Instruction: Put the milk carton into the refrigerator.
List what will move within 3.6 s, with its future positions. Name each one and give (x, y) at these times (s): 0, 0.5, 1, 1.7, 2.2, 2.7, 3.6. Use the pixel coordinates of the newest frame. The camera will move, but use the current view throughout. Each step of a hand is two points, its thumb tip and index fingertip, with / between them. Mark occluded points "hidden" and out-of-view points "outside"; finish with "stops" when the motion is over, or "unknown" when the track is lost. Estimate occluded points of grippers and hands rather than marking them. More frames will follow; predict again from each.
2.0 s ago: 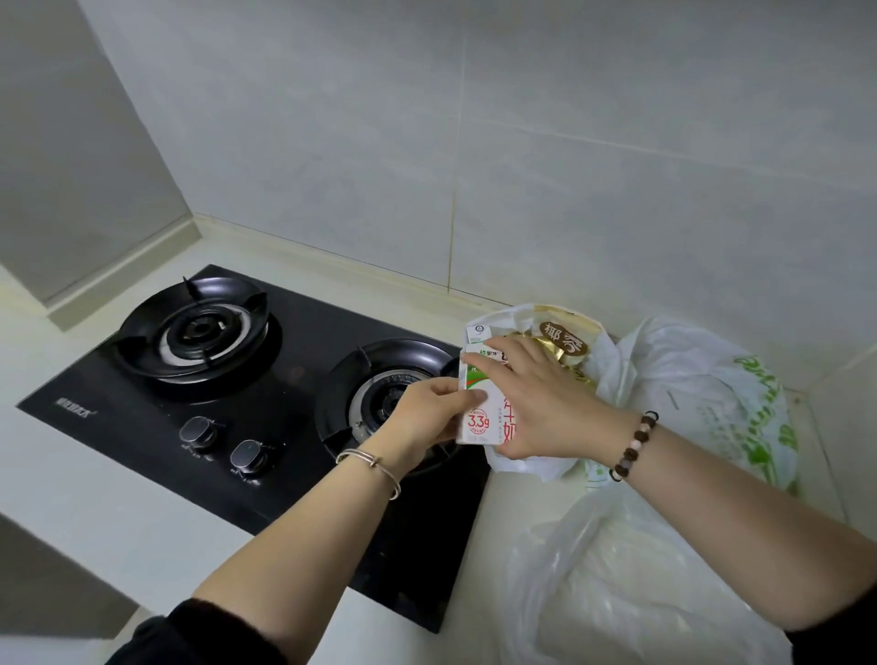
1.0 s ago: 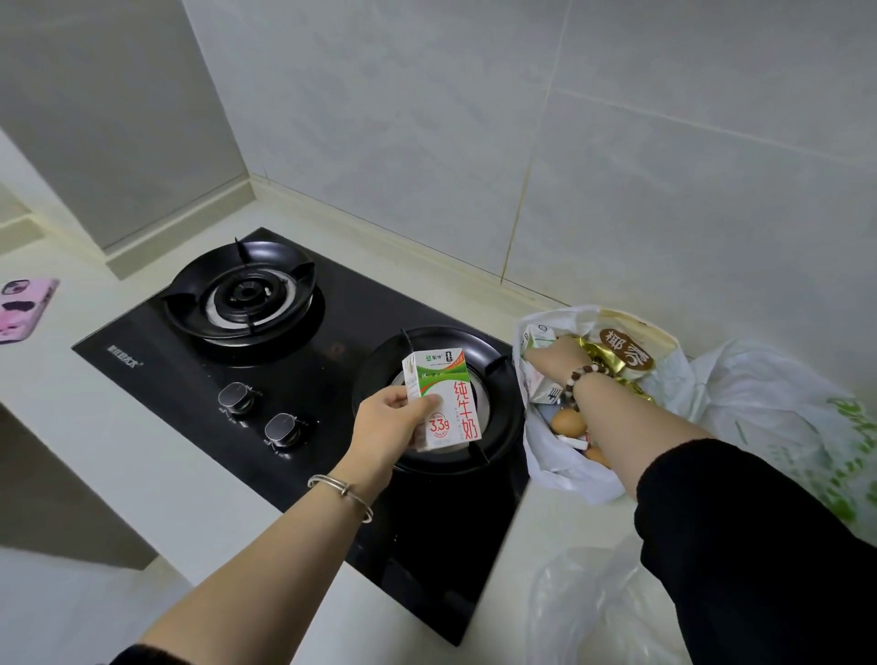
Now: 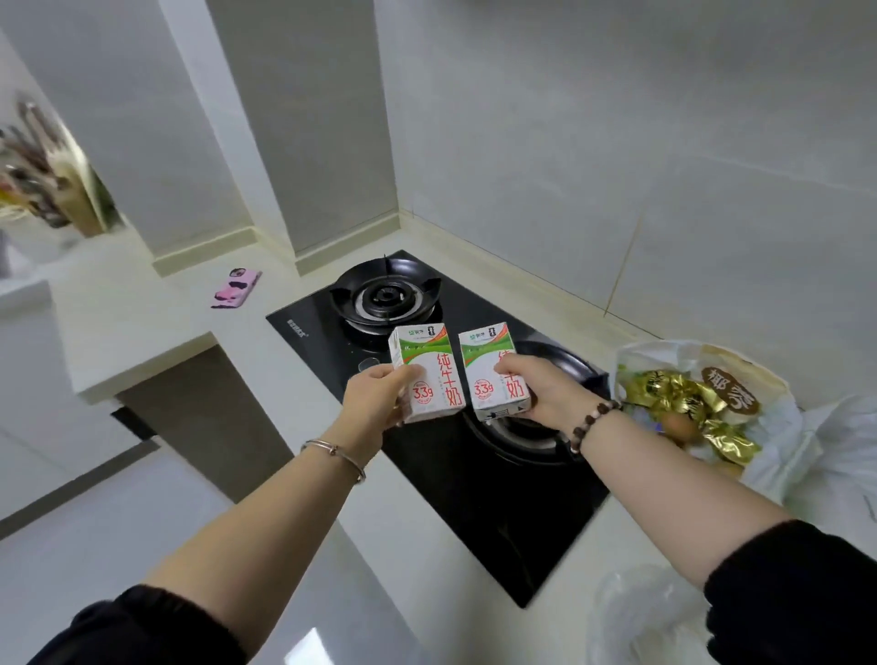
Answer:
white and green milk carton: (426, 372) (57, 526) outside hidden hidden hidden hidden
white and green milk carton: (493, 370) (128, 523) outside hidden hidden hidden hidden
left hand: (419, 370)/(422, 372) (31, 530)/(40, 529) unknown
right hand: (492, 370)/(481, 367) (180, 477)/(184, 464) outside unknown

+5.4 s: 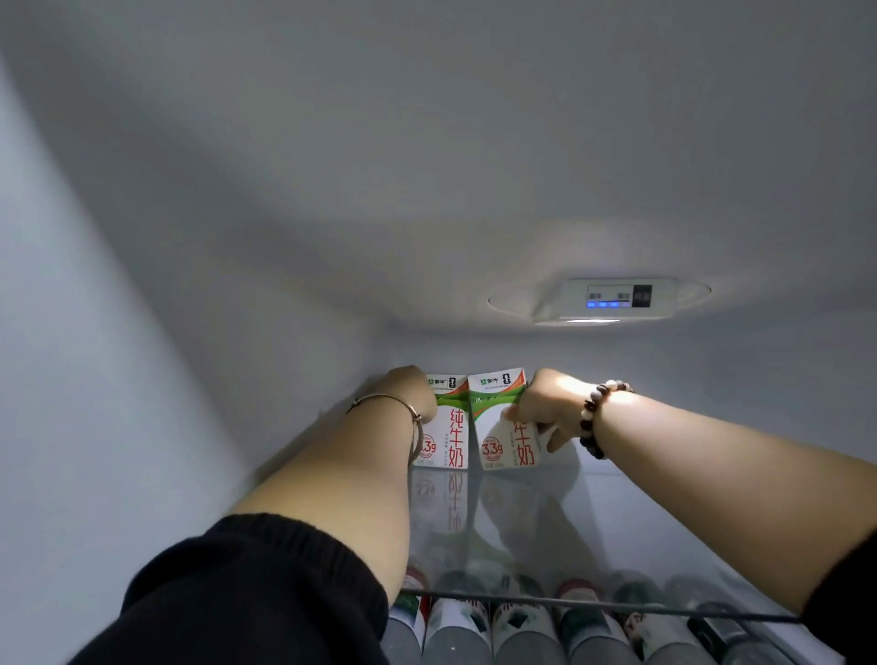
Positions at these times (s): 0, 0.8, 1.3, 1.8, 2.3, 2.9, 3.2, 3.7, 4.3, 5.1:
white and green milk carton: (441, 421) (439, 424) (432, 422) (427, 457) (427, 457) (427, 457) (427, 457) hidden hidden hidden
white and green milk carton: (503, 418) (492, 427) (484, 426) (498, 463) (498, 463) (498, 463) (498, 463) hidden hidden hidden
left hand: (428, 400)/(419, 400) (441, 411)/(433, 369) (441, 407)/(430, 380) (454, 410)/(451, 420) (605, 490)/(618, 335) unknown
right hand: (499, 411)/(514, 418) (507, 429)/(511, 436) (484, 429)/(488, 432) (513, 422)/(533, 429) (666, 454)/(683, 373) unknown

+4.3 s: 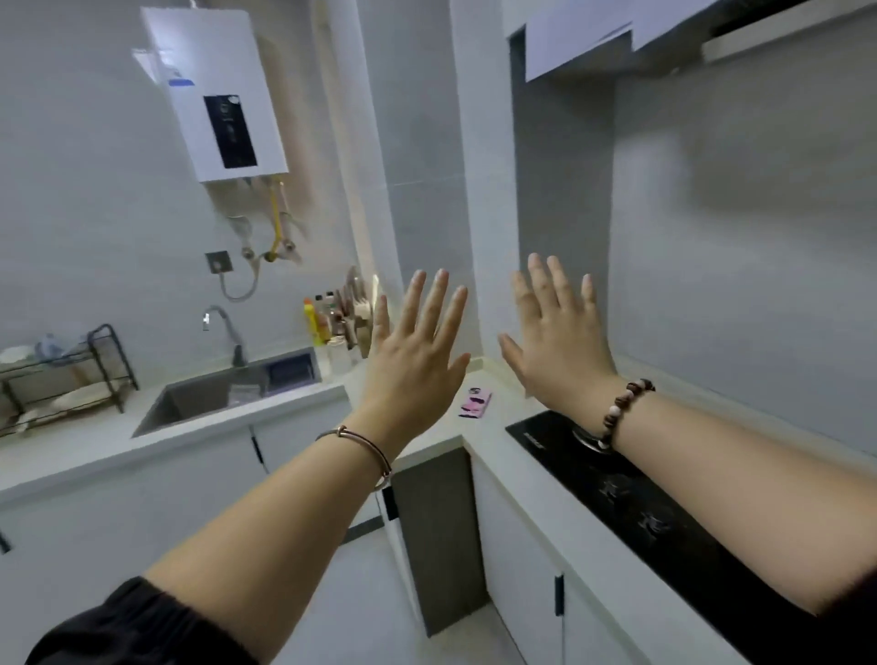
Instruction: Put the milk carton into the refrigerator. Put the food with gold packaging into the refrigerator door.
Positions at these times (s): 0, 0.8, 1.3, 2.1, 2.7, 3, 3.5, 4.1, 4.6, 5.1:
left hand: (468, 348)/(459, 280) outside outside outside outside outside outside outside outside outside
right hand: (499, 325)/(519, 261) outside outside outside outside outside outside outside outside outside

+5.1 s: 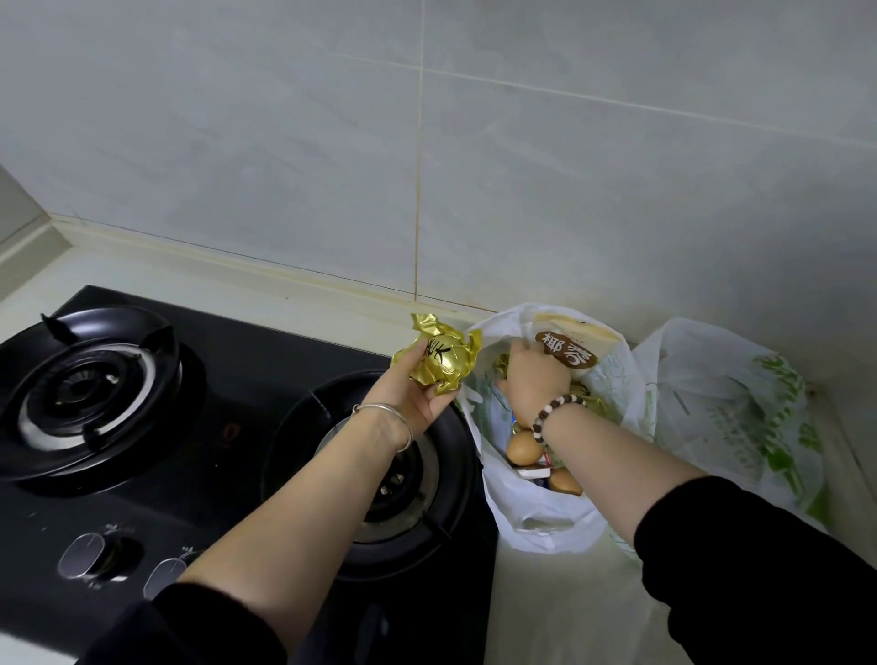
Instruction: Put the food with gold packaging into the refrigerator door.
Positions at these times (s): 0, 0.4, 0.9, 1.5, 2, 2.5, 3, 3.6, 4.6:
gold foil food packet: (441, 352) (438, 358) (441, 366) (106, 591) hidden hidden hidden hidden hidden
gold foil food packet: (504, 365) (497, 370) (505, 363) (268, 476) hidden hidden hidden hidden hidden
left hand: (433, 337)/(449, 342) (443, 352)/(452, 346) (456, 369)/(455, 357) (157, 580)/(103, 546) unknown
right hand: (502, 372)/(519, 348) (514, 377)/(512, 349) (527, 386)/(520, 353) (281, 528)/(257, 462) unknown

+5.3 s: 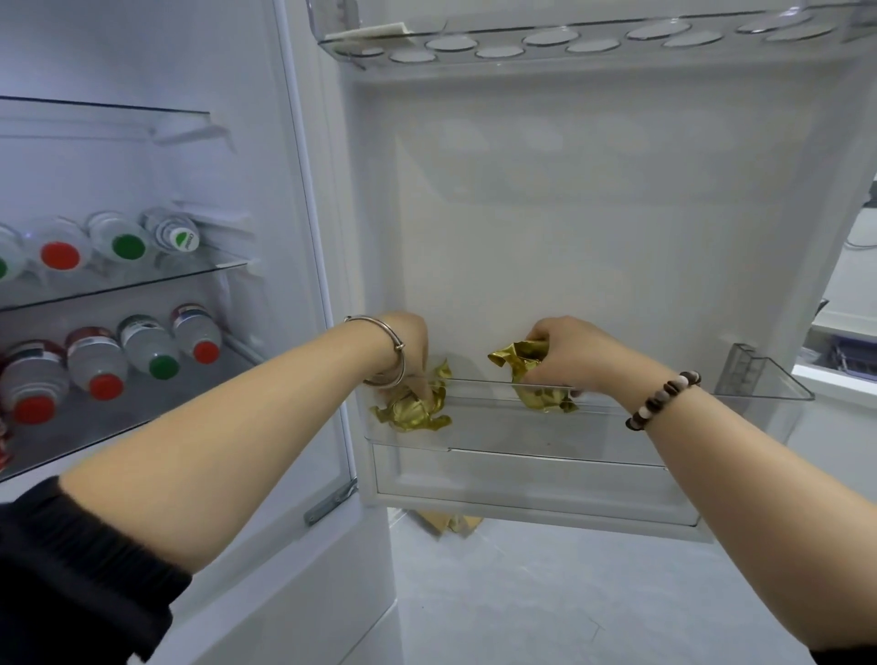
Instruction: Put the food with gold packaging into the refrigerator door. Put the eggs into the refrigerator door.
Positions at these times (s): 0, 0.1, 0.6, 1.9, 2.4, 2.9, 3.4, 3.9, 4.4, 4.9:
gold foil food packet: (414, 400) (414, 400) (410, 405) (396, 408) (396, 408) hidden hidden hidden hidden hidden
gold foil food packet: (534, 376) (532, 374) (493, 401) (462, 400) (449, 386) hidden hidden hidden hidden hidden
left hand: (434, 396)/(409, 385) (430, 386)/(414, 381) (424, 368)/(416, 377) (422, 350)/(434, 345) (577, 378)/(580, 362) outside unknown
right hand: (520, 378)/(525, 355) (516, 377)/(524, 347) (465, 404)/(493, 389) (475, 355)/(485, 351) (647, 382)/(663, 372) outside unknown

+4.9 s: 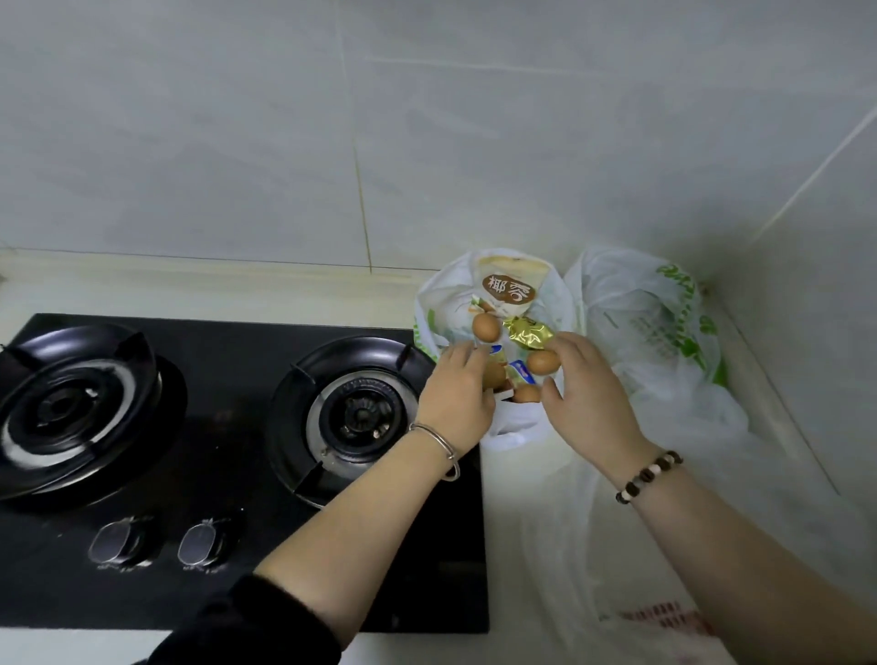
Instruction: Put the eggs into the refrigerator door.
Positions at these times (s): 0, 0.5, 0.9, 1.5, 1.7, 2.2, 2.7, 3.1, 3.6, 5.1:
brown egg: (493, 372) (495, 369) (495, 370) (478, 352) (478, 352) (485, 350) (466, 350) (412, 424) hidden hidden
brown egg: (528, 395) (528, 395) (528, 395) (520, 393) (518, 388) (511, 374) (504, 357) (458, 399) hidden hidden
left hand: (482, 391)/(483, 348) (498, 373)/(488, 371) (499, 375)/(490, 369) (484, 360)/(472, 345) (482, 360)/(471, 342) (491, 355)/(485, 331) (478, 358)/(462, 341) (430, 426)/(404, 408) unknown
right hand: (547, 381)/(544, 353) (546, 372)/(538, 358) (546, 365)/(538, 351) (523, 377)/(516, 370) (517, 384)/(522, 382) (524, 391)/(520, 376) (501, 373)/(503, 340) (464, 428)/(453, 386) unknown

